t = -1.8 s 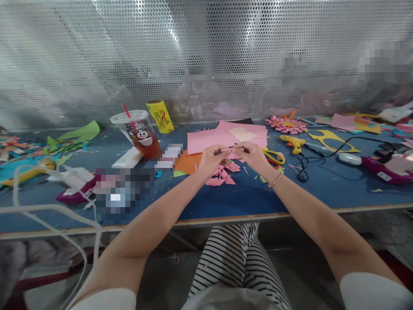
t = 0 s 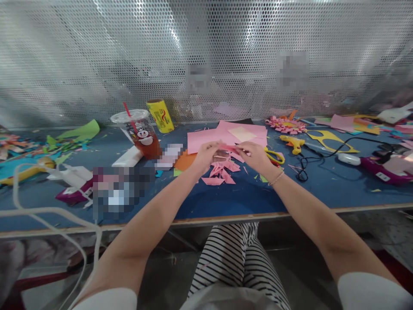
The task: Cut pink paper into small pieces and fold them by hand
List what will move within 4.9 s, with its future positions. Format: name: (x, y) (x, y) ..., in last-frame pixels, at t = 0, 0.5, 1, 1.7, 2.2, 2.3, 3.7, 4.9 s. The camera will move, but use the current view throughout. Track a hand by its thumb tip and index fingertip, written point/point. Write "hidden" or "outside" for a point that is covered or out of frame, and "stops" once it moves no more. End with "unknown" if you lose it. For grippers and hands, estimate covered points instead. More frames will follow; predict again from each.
small folded pink paper: (229, 148) (230, 151) (232, 151) (233, 151) (234, 152) (236, 153) (232, 157) (233, 156)
left hand: (223, 143)/(226, 147) (227, 152)/(226, 143) (228, 154)/(228, 150) (227, 149)/(228, 146) (230, 154)/(231, 148) stops
right hand: (239, 150)/(232, 150) (237, 152)/(243, 155) (238, 150)/(236, 149) (240, 150)/(234, 150) (239, 153)/(233, 151) (238, 154)/(234, 151) (234, 161)/(234, 158) (236, 157)/(235, 155)

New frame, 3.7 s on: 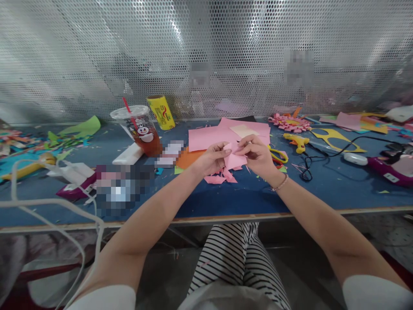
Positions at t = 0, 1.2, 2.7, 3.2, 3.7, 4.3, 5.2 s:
small folded pink paper: (234, 155) (236, 154) (238, 152) (239, 152) (238, 150) (238, 151) (243, 146)
left hand: (232, 153)/(230, 148) (233, 154)/(229, 147) (235, 152)/(232, 146) (239, 156)/(239, 154) (236, 153)/(240, 152) (238, 153)/(241, 151) (235, 149)/(231, 141)
right hand: (236, 159)/(237, 156) (239, 156)/(237, 153) (236, 157)/(237, 143) (237, 157)/(238, 144) (240, 156)/(235, 142) (238, 153)/(236, 143) (243, 144)/(243, 137)

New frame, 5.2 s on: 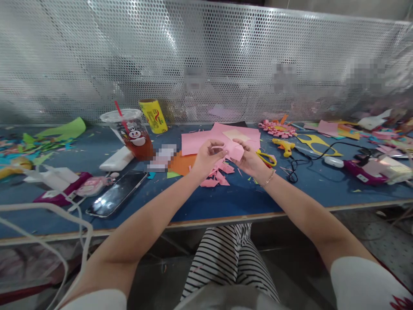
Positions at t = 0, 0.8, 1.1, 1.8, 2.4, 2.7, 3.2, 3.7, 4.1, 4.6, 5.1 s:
left hand: (228, 153)/(223, 146) (226, 154)/(226, 153) stops
right hand: (235, 149)/(235, 142) (231, 154)/(229, 146) (230, 153)/(230, 144) (230, 153)/(230, 145) (230, 152)/(232, 145) (230, 153)/(233, 145) (229, 155)/(232, 150) (230, 155)/(233, 149) (230, 155)/(232, 149) (230, 152)/(231, 150) (227, 153)/(230, 148)

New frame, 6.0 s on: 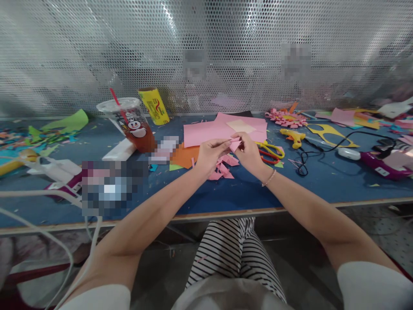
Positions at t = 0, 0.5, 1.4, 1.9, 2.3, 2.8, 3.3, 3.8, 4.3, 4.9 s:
small folded pink paper: (235, 145) (233, 144) (226, 145) (230, 141) (228, 141) (228, 142) (226, 143) (229, 143) stops
left hand: (231, 143)/(230, 141) (229, 143)/(229, 143) (224, 140)/(223, 143) (228, 142)/(226, 144) (230, 141)/(224, 145) (229, 143)/(227, 147) (226, 139)/(223, 145) (228, 142)/(222, 147) stops

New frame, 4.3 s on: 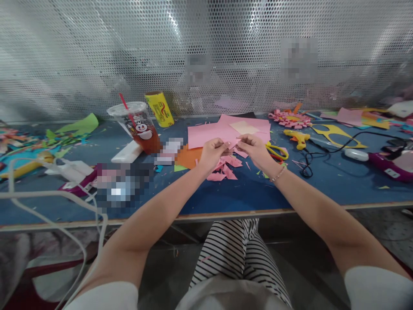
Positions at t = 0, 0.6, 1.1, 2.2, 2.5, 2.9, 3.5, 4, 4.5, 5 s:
right hand: (237, 145)/(238, 140) (238, 142)/(239, 141) (237, 144)/(240, 142) (235, 148)/(237, 140) (239, 139)/(238, 146) (237, 142)/(237, 146) (236, 144)/(233, 142) (238, 145)/(233, 143) (238, 146)/(232, 146) (240, 152)/(232, 151)

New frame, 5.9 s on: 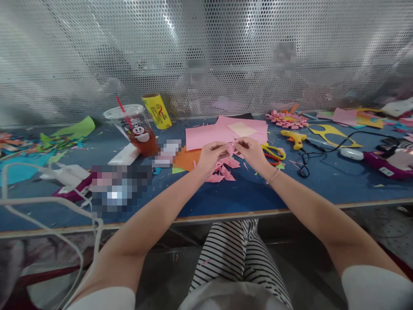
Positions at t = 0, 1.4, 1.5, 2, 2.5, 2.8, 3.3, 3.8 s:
right hand: (234, 144)/(234, 147) (237, 153)/(233, 149) (237, 152)/(233, 150) (238, 143)/(237, 145) stops

